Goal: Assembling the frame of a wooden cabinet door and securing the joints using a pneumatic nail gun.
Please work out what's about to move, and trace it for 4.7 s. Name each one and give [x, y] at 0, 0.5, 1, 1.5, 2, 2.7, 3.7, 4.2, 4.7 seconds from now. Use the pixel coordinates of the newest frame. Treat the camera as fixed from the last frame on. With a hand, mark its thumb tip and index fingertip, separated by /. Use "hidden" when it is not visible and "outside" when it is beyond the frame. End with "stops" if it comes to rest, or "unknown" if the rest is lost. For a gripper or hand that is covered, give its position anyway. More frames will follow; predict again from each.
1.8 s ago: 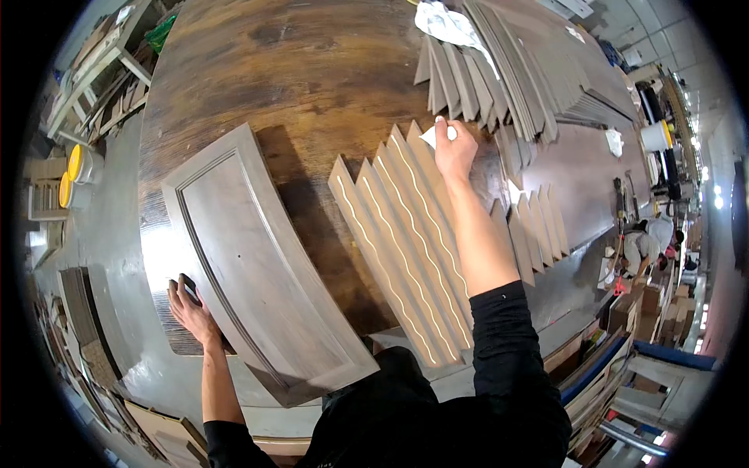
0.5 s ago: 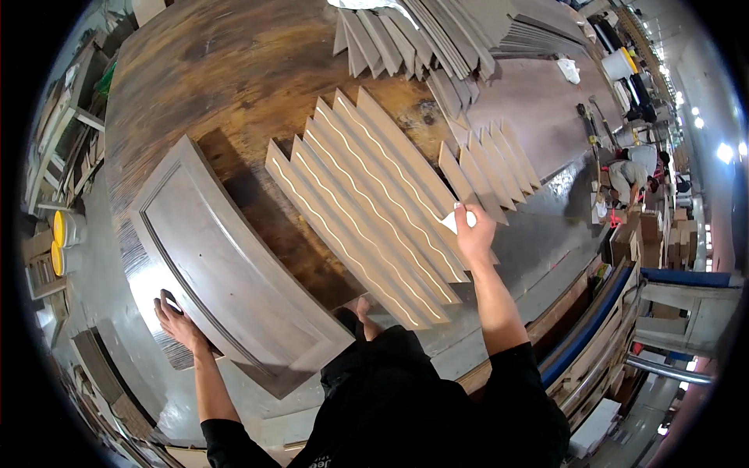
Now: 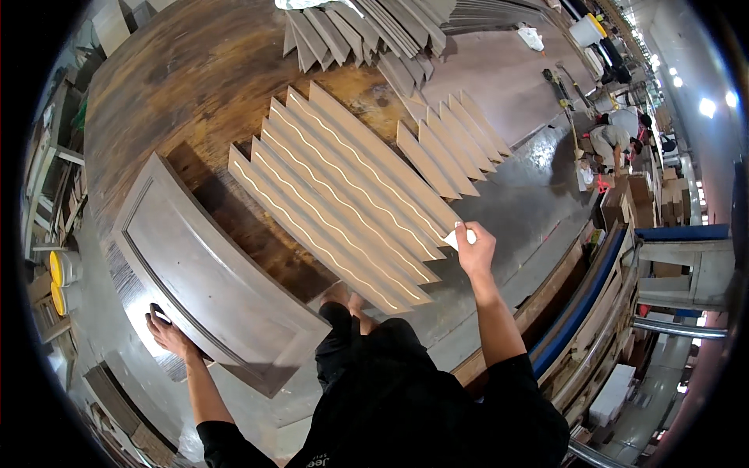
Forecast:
white glue piping bag: [458, 238] [452, 180] [319, 96] [351, 92] [337, 88] [416, 164] [476, 236] [517, 225] [469, 187]
left hand: [170, 308]/[149, 304] [170, 312]/[151, 308] [174, 319]/[156, 311] [173, 319]/[156, 313] [175, 318]/[154, 312] [174, 312]/[153, 309] [167, 309]/[149, 303] [172, 322]/[157, 310] [326, 385]/[321, 385]
right hand: [458, 223]/[462, 226] [457, 161]/[456, 166] [311, 82]/[320, 84] [349, 75]/[356, 78] [332, 72]/[341, 74] [413, 148]/[419, 150] [477, 220]/[480, 223] [532, 211]/[521, 205] [473, 164]/[461, 173]

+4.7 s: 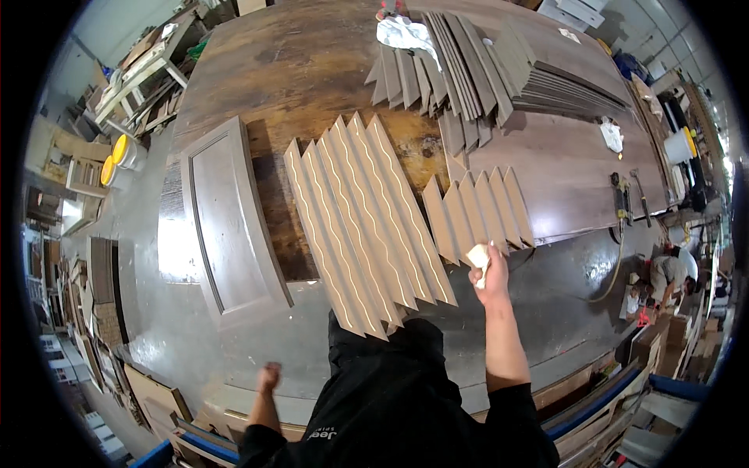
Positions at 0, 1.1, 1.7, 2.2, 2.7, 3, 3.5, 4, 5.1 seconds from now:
white glue piping bag: [480, 260] [459, 204] [465, 251] [469, 243] [471, 227] [455, 194] [478, 197] [473, 203] [485, 206]
left hand: [280, 364]/[278, 362] [327, 353]/[330, 354] [329, 346]/[332, 346] [329, 347]/[332, 347] [329, 342]/[332, 343] [326, 340]/[330, 341] [326, 343]/[329, 344] [326, 338]/[328, 339] [333, 337]/[336, 338]
right hand: [493, 241]/[479, 244] [461, 191]/[465, 192] [464, 241]/[469, 240] [468, 230]/[472, 232] [473, 215]/[476, 216] [454, 182]/[459, 185] [481, 185]/[485, 187] [474, 191]/[478, 194] [489, 195]/[493, 195]

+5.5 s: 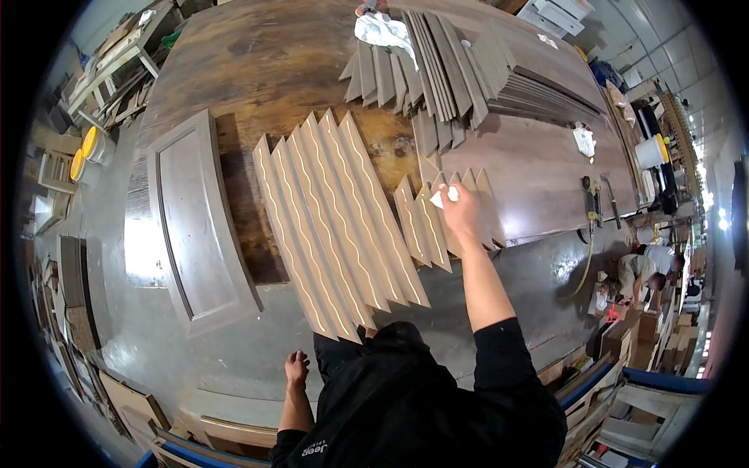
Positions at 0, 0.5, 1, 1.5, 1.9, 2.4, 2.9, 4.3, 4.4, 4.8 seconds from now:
white glue piping bag: [442, 197] [452, 187] [463, 221] [469, 251] [471, 193] [470, 199] [483, 248] [491, 226] [491, 229] [502, 235]
left hand: [299, 348]/[302, 350] [293, 336]/[296, 336] [298, 342]/[299, 343] [301, 335]/[303, 336] [298, 339]/[300, 340] [298, 339]/[300, 341] [300, 332]/[301, 332] stops
right hand: [442, 186]/[447, 186] [456, 175]/[460, 178] [465, 209]/[468, 211] [468, 240]/[472, 242] [475, 182]/[477, 185] [473, 186]/[477, 189] [486, 236]/[490, 237] [494, 213]/[495, 217] [495, 217]/[496, 220] [503, 223]/[506, 224]

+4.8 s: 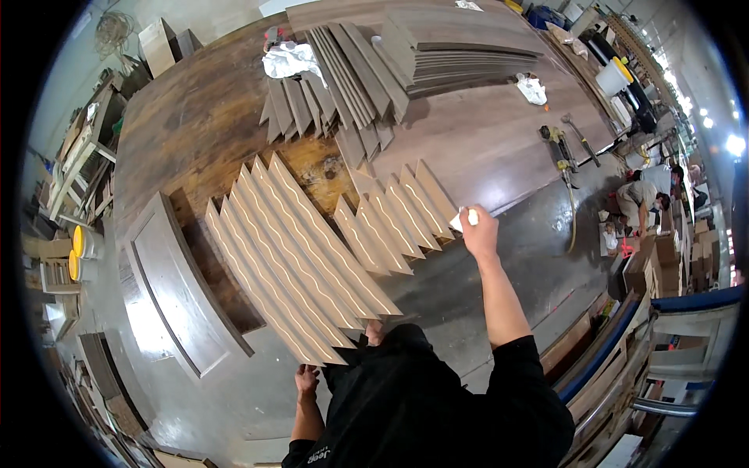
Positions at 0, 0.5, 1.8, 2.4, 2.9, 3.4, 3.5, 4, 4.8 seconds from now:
white glue piping bag: [462, 220] [417, 171] [464, 208] [477, 207] [442, 173] [494, 299] [476, 324] [489, 310] [513, 232]
left hand: [308, 359]/[312, 362] [309, 369]/[312, 369] [309, 358]/[312, 359] [311, 357]/[312, 357] [316, 376]/[318, 376] [326, 364]/[327, 359] [329, 363]/[330, 358] [377, 361]/[369, 360] [508, 238]/[505, 224]
right hand: [459, 208]/[464, 208] [416, 161]/[421, 163] [463, 197]/[467, 198] [475, 195]/[478, 196] [438, 164]/[444, 165] [503, 284]/[494, 278] [487, 309]/[477, 302] [498, 295]/[486, 286] [515, 238]/[509, 224]

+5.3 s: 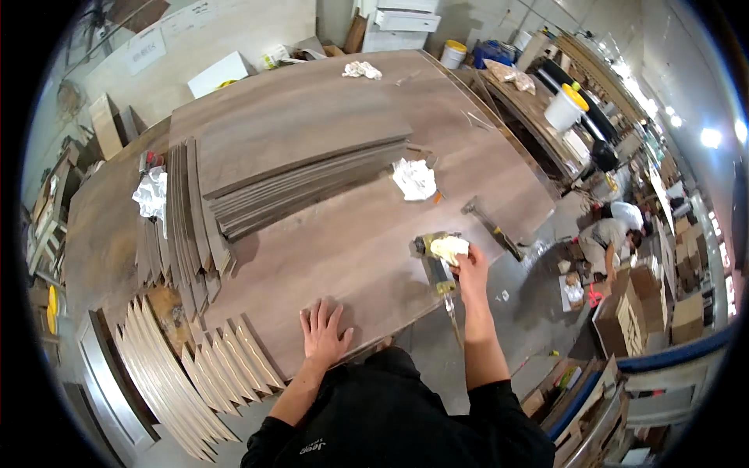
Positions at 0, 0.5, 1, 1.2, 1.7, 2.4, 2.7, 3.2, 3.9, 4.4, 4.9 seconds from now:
white glue piping bag: [448, 248] [416, 179] stops
left hand: [349, 329]/[338, 307] [341, 322]/[331, 307] [347, 314]/[336, 301] [345, 323]/[334, 309] [271, 411]/[269, 407] [224, 446]/[232, 435] [235, 454]/[239, 447] outside [165, 431]/[167, 421] [303, 371]/[304, 363] [308, 332]/[308, 325]
right hand: [457, 251]/[456, 241] [423, 244]/[432, 221] [452, 250]/[449, 233] [424, 247]/[423, 231] [282, 342]/[280, 325] [258, 358]/[258, 339] [264, 347]/[264, 331] [323, 306]/[319, 303] [330, 296]/[325, 291] [335, 283]/[332, 277] [369, 249]/[371, 233]

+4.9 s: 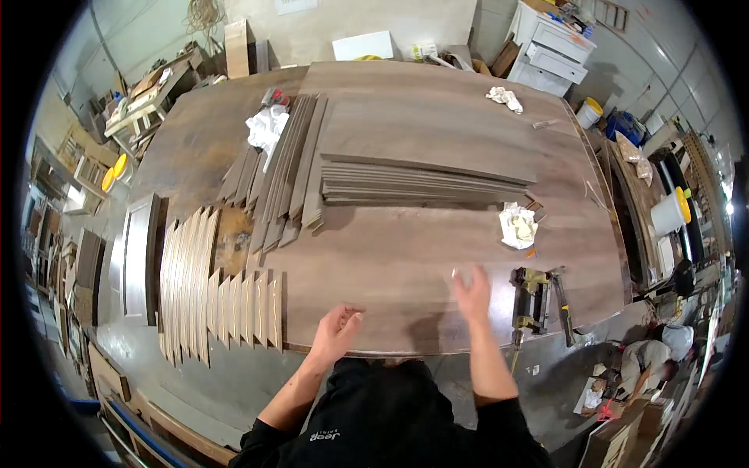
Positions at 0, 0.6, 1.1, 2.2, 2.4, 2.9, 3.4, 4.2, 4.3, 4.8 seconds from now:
long mitered wooden strip: [205, 287] [205, 287] [205, 287] [217, 287] [214, 287] [286, 285] [391, 318] [411, 290] [412, 289] [413, 284]
thin gray-brown wooden panel: [431, 140] [419, 179] [389, 309] [366, 327] stops
left hand: [357, 317]/[359, 310] [340, 325]/[341, 318] [262, 301]/[265, 295] [214, 363]/[218, 358] [209, 358]/[213, 351] [228, 376]/[239, 365] [278, 308]/[285, 300] [364, 302]/[374, 279] stops
right hand: [449, 272]/[458, 259] [466, 233]/[458, 209] [465, 338]/[456, 324] [414, 302]/[420, 286] [345, 302]/[348, 286] [317, 261]/[305, 249] [479, 318]/[476, 304] [478, 289]/[493, 281] [478, 287]/[490, 279] [480, 281]/[489, 272]

